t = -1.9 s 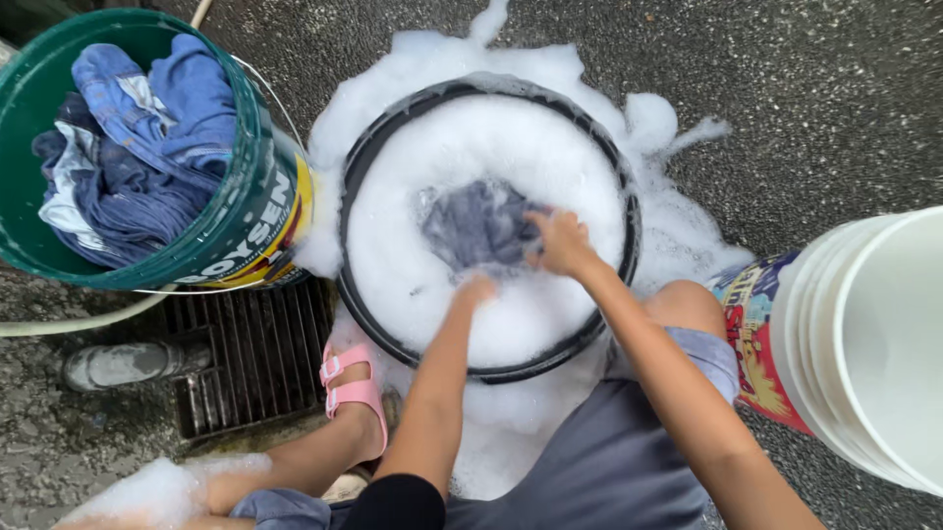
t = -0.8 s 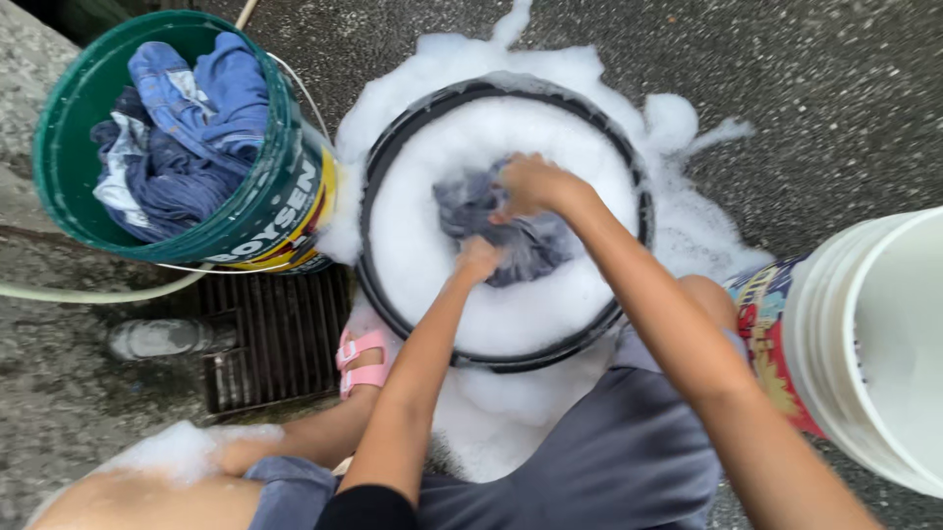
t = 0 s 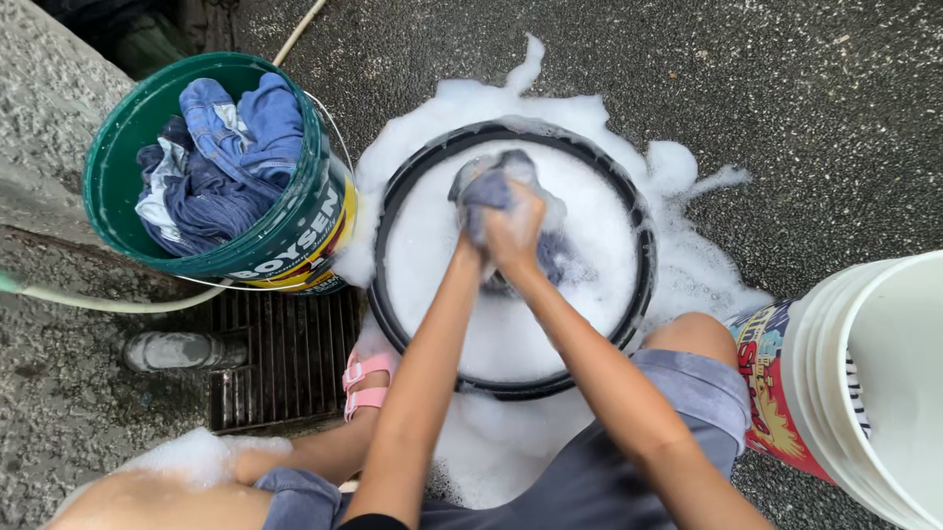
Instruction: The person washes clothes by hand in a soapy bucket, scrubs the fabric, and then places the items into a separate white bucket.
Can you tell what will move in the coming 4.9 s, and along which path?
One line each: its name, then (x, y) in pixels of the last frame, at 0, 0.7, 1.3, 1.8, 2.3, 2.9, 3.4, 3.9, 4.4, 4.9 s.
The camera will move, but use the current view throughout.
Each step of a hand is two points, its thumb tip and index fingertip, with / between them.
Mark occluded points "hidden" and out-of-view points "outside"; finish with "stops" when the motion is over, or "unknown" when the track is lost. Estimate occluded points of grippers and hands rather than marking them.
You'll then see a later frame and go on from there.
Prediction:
gray-blue drawstring shorts: (498, 203) (513, 238) (500, 201) (481, 230) (479, 183) (480, 236) (522, 216) (509, 223) (502, 241) (502, 214)
left hand: (513, 183)/(523, 185) (482, 201)/(495, 193) (507, 188)/(534, 195) (449, 254)/(484, 256) (383, 158)/(430, 133) (391, 204)/(424, 193) (428, 159)/(512, 156) (514, 247)/(527, 248) (474, 223)/(503, 224) (514, 217)/(548, 222)
right hand: (496, 203)/(494, 181) (534, 311)/(568, 249) (478, 168)/(474, 158) (539, 275)/(542, 238) (520, 239)/(535, 210) (523, 235)/(547, 197) (550, 248)/(595, 228) (467, 200)/(456, 201) (518, 293)/(546, 240) (505, 202)/(501, 196)

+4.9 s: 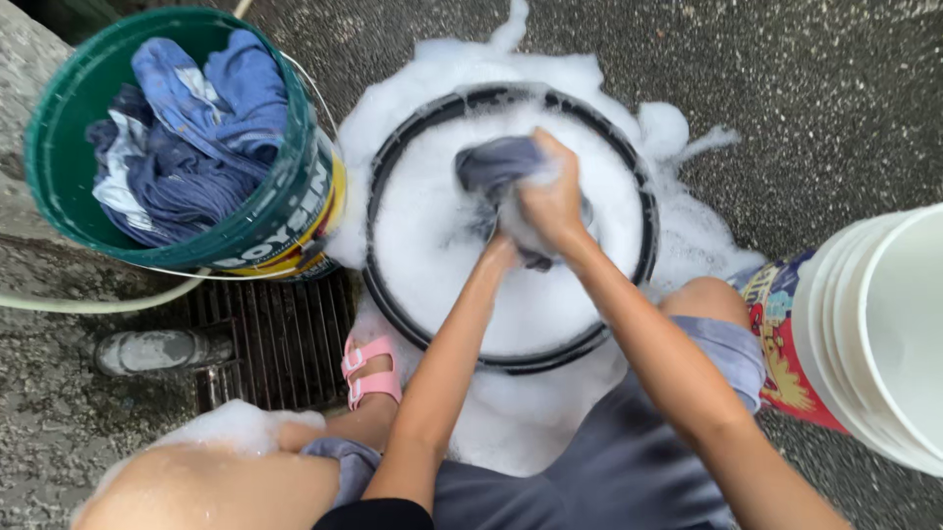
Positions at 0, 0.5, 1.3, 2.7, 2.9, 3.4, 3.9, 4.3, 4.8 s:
gray-blue drawstring shorts: (508, 180) (492, 221) (516, 192) (493, 194) (505, 200) (451, 169) (496, 189) (456, 215) (465, 207)
left hand: (517, 183)/(551, 187) (430, 231)/(473, 223) (515, 183)/(539, 187) (472, 178)/(492, 172) (471, 156)/(475, 165) (354, 174)/(417, 137) (429, 168)/(474, 170) (452, 191)/(476, 201) (422, 176)/(438, 186)
right hand: (520, 165)/(514, 159) (548, 214)/(553, 156) (511, 203)/(511, 191) (501, 153)/(503, 126) (539, 169)/(574, 115) (503, 229)/(508, 211) (501, 166)/(497, 158) (454, 240)/(437, 175) (555, 214)/(569, 186)

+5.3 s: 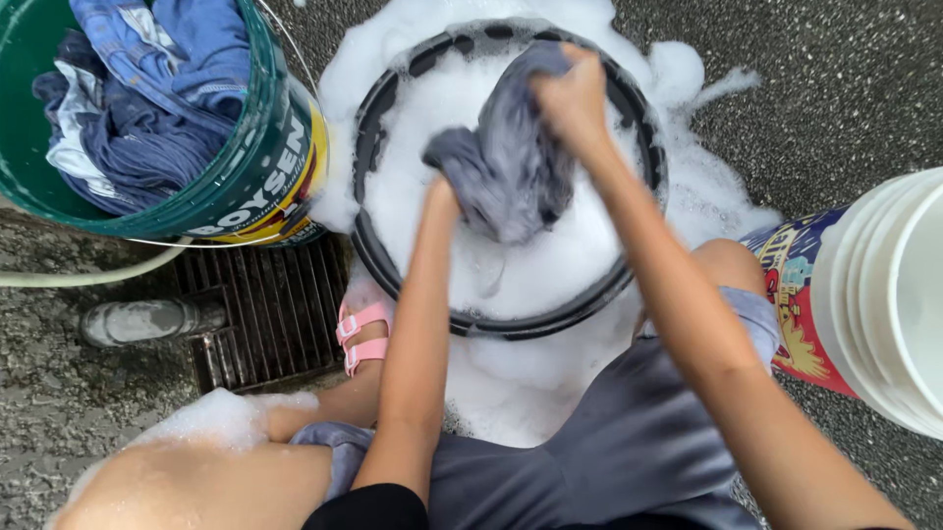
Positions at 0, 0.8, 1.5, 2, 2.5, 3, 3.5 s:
gray-blue drawstring shorts: (511, 155) (504, 149) (509, 170) (530, 172) (537, 158) (527, 133) (548, 192)
left hand: (478, 139)/(478, 155) (409, 144)/(388, 154) (518, 164)/(523, 154) (460, 182)/(439, 159) (463, 183)/(460, 175) (494, 138)/(467, 123) (513, 142)/(533, 148)
right hand: (535, 83)/(549, 56) (590, 90)/(590, 73) (526, 174)/(532, 142) (602, 125)/(616, 114) (514, 222)/(517, 228) (551, 102)/(536, 96) (535, 206)/(553, 151)

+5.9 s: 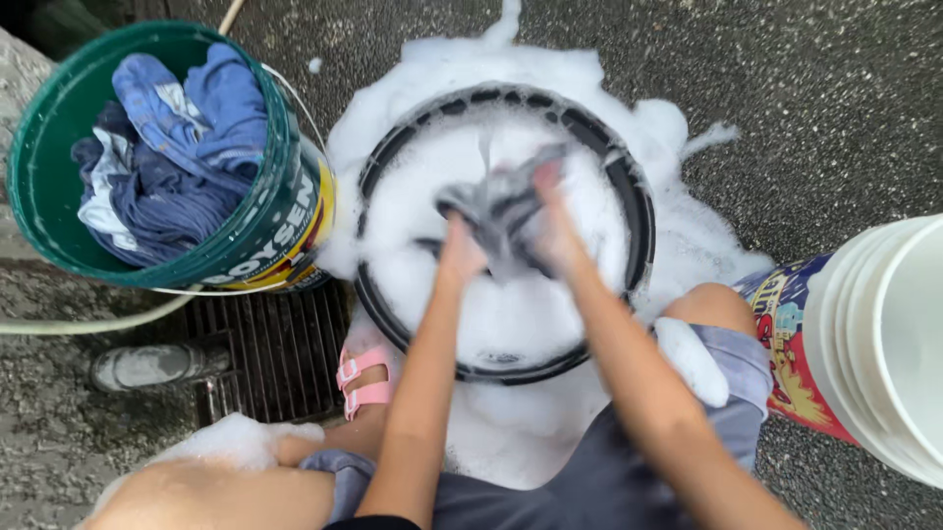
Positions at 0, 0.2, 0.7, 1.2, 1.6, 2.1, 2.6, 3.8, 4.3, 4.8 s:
gray-blue drawstring shorts: (504, 206) (517, 240) (523, 247) (513, 224) (490, 173) (480, 235) (491, 186) (502, 224) (477, 136) (489, 186)
left hand: (458, 204)/(481, 203) (480, 225)/(493, 220) (451, 249)/(464, 241) (420, 274)/(415, 270) (550, 249)/(543, 234) (484, 279)/(457, 291) (471, 123)/(488, 134) (462, 182)/(488, 188) (403, 25)/(447, 40) (405, 174)/(412, 185)
right hand: (558, 179)/(524, 192) (480, 212)/(490, 237) (589, 239)/(582, 220) (585, 213)/(592, 212) (479, 151)/(464, 131) (544, 245)/(544, 232) (508, 256)/(518, 215) (483, 270)/(519, 207) (545, 194)/(552, 185) (555, 154)/(552, 123)

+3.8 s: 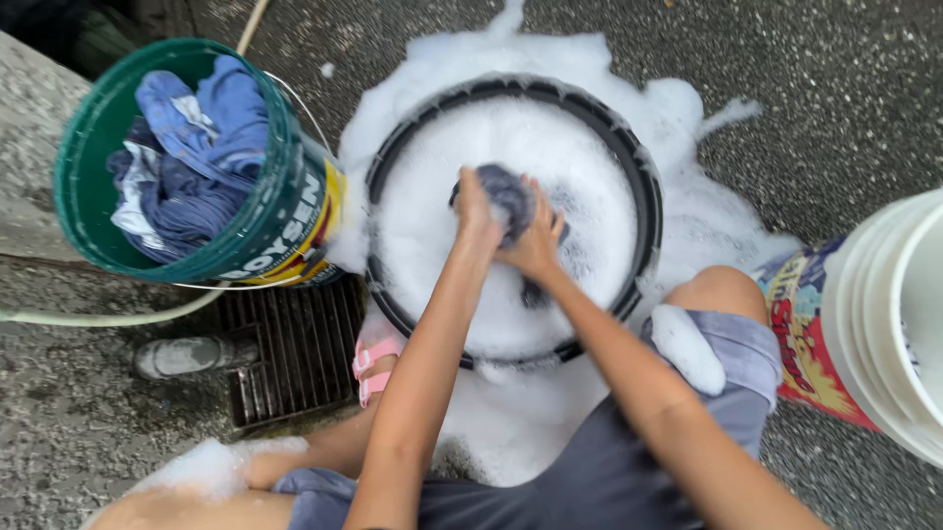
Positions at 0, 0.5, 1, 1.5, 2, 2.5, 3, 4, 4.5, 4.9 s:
gray-blue drawstring shorts: (508, 209) (469, 119) (492, 171) (487, 206) (450, 131) (518, 169) (502, 188) (513, 194) (508, 194) (484, 191)
left hand: (467, 168)/(493, 173) (361, 10)/(406, 22) (410, 162)/(420, 173) (466, 255)/(419, 208) (522, 214)/(472, 185) (442, 147)/(439, 139) (493, 170)/(498, 166) (464, 171)/(468, 169) (483, 158)/(490, 158) (443, 152)/(449, 147)
right hand: (491, 255)/(526, 191) (552, 177)/(559, 167) (555, 135)/(553, 104) (505, 240)/(504, 217) (439, 144)/(436, 77) (641, 179)/(638, 177) (544, 191)/(495, 197) (582, 159)/(538, 162) (529, 199)/(472, 206) (546, 177)/(525, 165)

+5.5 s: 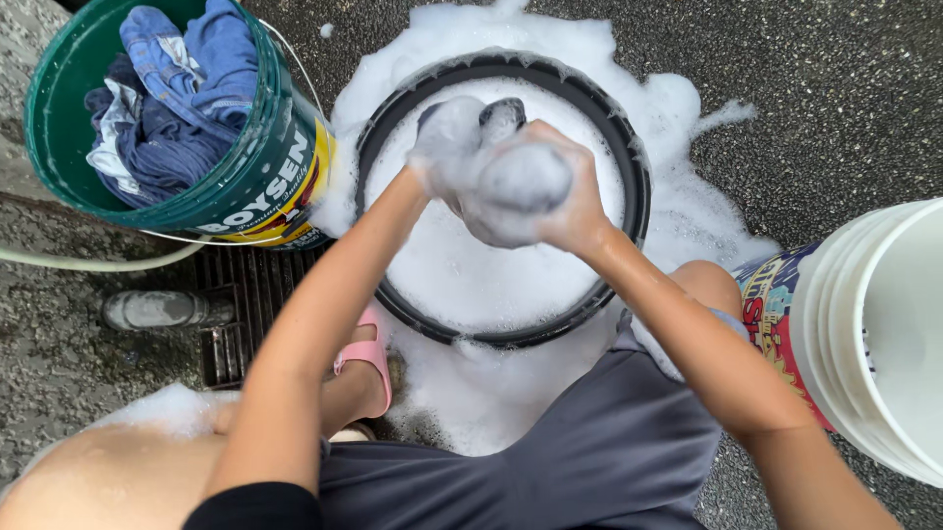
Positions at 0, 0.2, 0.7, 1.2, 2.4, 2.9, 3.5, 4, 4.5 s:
gray-blue drawstring shorts: (494, 165) (489, 188) (181, 24) (126, 108) hidden hidden (116, 110) stops
black-and-white striped garment: hidden hidden hidden hidden (825, 339) outside (601, 114) (494, 212) (477, 214)
left hand: (464, 118)/(469, 121) (468, 115)/(472, 119) (8, 21)/(44, 14) (232, 93)/(163, 100) (505, 236)/(496, 236) (581, 193)/(574, 196) (499, 104)/(530, 94) (499, 279)/(495, 260) (417, 165)/(409, 175)
right hand: (491, 217)/(504, 167) (491, 256)/(486, 210) outside (449, 93)/(448, 96) (805, 285)/(804, 272) outside (710, 25)/(698, 42) (525, 232)/(533, 206) (554, 173)/(559, 170)

